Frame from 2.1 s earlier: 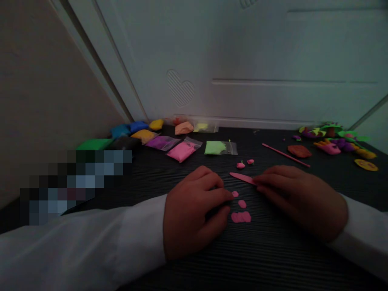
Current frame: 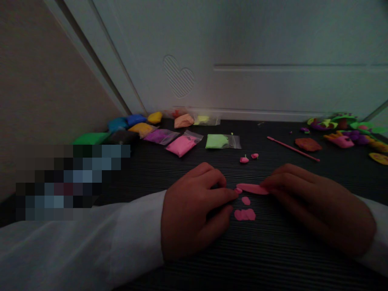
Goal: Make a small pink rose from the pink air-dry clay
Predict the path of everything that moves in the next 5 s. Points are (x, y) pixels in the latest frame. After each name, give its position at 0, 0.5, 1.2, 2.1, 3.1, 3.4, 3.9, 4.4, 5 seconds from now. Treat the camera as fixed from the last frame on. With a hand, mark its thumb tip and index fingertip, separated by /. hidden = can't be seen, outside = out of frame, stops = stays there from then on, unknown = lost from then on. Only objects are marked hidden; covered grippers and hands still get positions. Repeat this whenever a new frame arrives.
pink plastic clay knife: (255, 189) (256, 189) (254, 192) (247, 180) stops
small pink clay petal: (238, 191) (238, 190) (235, 195) (250, 202) (251, 197) (251, 199) (254, 211) (251, 216) (253, 216)
left hand: (230, 207)/(240, 198) (229, 206)/(239, 199) (231, 199)/(239, 189) (245, 202)/(252, 201) (248, 201)/(253, 199) (248, 205)/(250, 201) (244, 202)/(249, 198) (233, 214)/(245, 219) (236, 218)/(247, 222)
right hand: (277, 192)/(261, 190) (277, 190)/(263, 190) (277, 192)/(262, 193) (264, 207)/(252, 199) (260, 201)/(254, 200) (259, 203)/(253, 202) (264, 213)/(258, 214) (266, 215)/(261, 218) (264, 214)/(261, 217)

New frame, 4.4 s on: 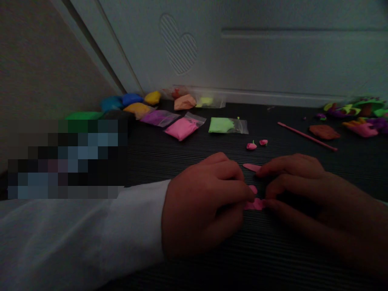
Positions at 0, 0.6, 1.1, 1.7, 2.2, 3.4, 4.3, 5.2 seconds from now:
pink plastic clay knife: (254, 168) (254, 168) (254, 168) (254, 168) (254, 168) (257, 167) (263, 179) (270, 183)
left hand: (241, 202)/(253, 207) (244, 206)/(255, 210) (245, 203)/(257, 210) (244, 198)/(257, 200) (244, 198)/(255, 201) (243, 197)/(248, 200) stops
right hand: (277, 204)/(270, 206) (274, 202)/(270, 205) (277, 205)/(271, 206) (287, 203)/(265, 203) (287, 203)/(268, 205) (279, 184)/(259, 171) (281, 186)/(265, 178) (285, 184)/(274, 180)

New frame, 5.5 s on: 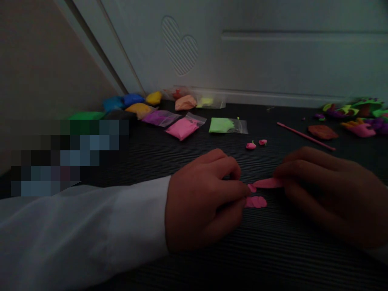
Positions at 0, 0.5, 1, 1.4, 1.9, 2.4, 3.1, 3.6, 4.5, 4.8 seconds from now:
pink plastic clay knife: (270, 183) (270, 183) (270, 184) (269, 184) (266, 173) stops
small pink clay petal: (252, 188) (252, 188) (252, 189) (252, 190) (253, 188) (260, 191) (264, 194) (267, 203) stops
left hand: (243, 201)/(250, 199) (242, 200)/(250, 199) (243, 193)/(254, 186) (250, 189)/(257, 185) (248, 186)/(250, 185) (254, 190)/(259, 189) (257, 197)/(259, 195) (253, 198)/(259, 200) (251, 204)/(262, 204) (252, 209)/(270, 207)
right hand: (286, 183)/(274, 181) (285, 183)/(275, 183) (285, 183)/(273, 184) (285, 183)/(274, 183) (282, 176)/(270, 170) (276, 203)/(265, 192) (279, 199)/(269, 196) (281, 202)/(275, 204) stops

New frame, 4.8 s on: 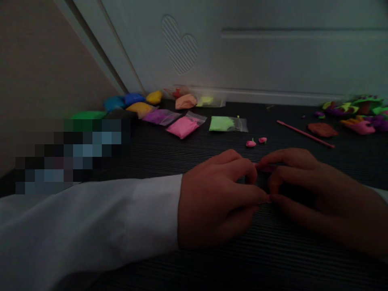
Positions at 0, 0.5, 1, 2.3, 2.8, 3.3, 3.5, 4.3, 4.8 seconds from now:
left hand: (254, 206)/(271, 203) (252, 202)/(260, 200) (250, 193)/(258, 192) (250, 196)/(257, 198) (249, 196)/(256, 198) (250, 198)/(254, 201) (250, 199)/(255, 203) stops
right hand: (280, 198)/(278, 202) (279, 198)/(278, 199) (293, 203)/(275, 207) (292, 202)/(271, 206) (293, 205)/(271, 209) (294, 204)/(270, 207) (293, 205)/(270, 208) (291, 203)/(269, 207) (289, 201)/(268, 207)

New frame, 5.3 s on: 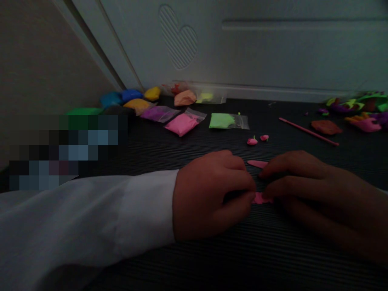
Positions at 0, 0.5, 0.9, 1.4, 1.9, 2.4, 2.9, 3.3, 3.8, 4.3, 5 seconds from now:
left hand: (252, 195)/(254, 200) (252, 196)/(254, 201) (251, 196)/(254, 201) (251, 195)/(253, 200) (251, 195)/(253, 200) (251, 195)/(254, 199) (246, 192)/(253, 196) (243, 190)/(253, 195) (244, 191)/(253, 195) (241, 181)/(254, 183) (242, 169)/(253, 173)
right hand: (289, 198)/(268, 203) (289, 197)/(267, 203) (289, 198)/(268, 204) (289, 198)/(269, 204) (289, 197)/(267, 203) (289, 198)/(270, 202) (294, 198)/(271, 203) (295, 199)/(270, 204) (296, 200)/(279, 207) (289, 204)/(263, 199) (274, 229)/(249, 202)

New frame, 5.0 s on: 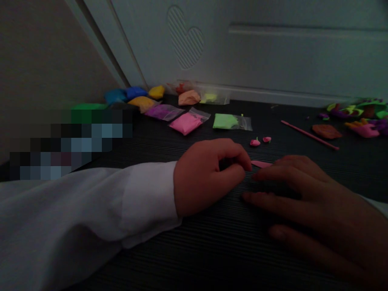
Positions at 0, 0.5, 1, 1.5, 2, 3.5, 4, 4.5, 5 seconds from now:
strip of overlapping pink clay petals: (258, 195) (259, 195) (262, 196) (264, 196) (266, 196) (270, 197) (275, 196) (276, 195) (282, 196)
right hand: (269, 226)/(246, 199) (277, 227)/(250, 205) (279, 227)/(252, 205) (279, 223)/(256, 203) (279, 221)/(260, 207) (288, 221)/(269, 209) (299, 215)/(278, 205) (300, 217)/(277, 207) unknown

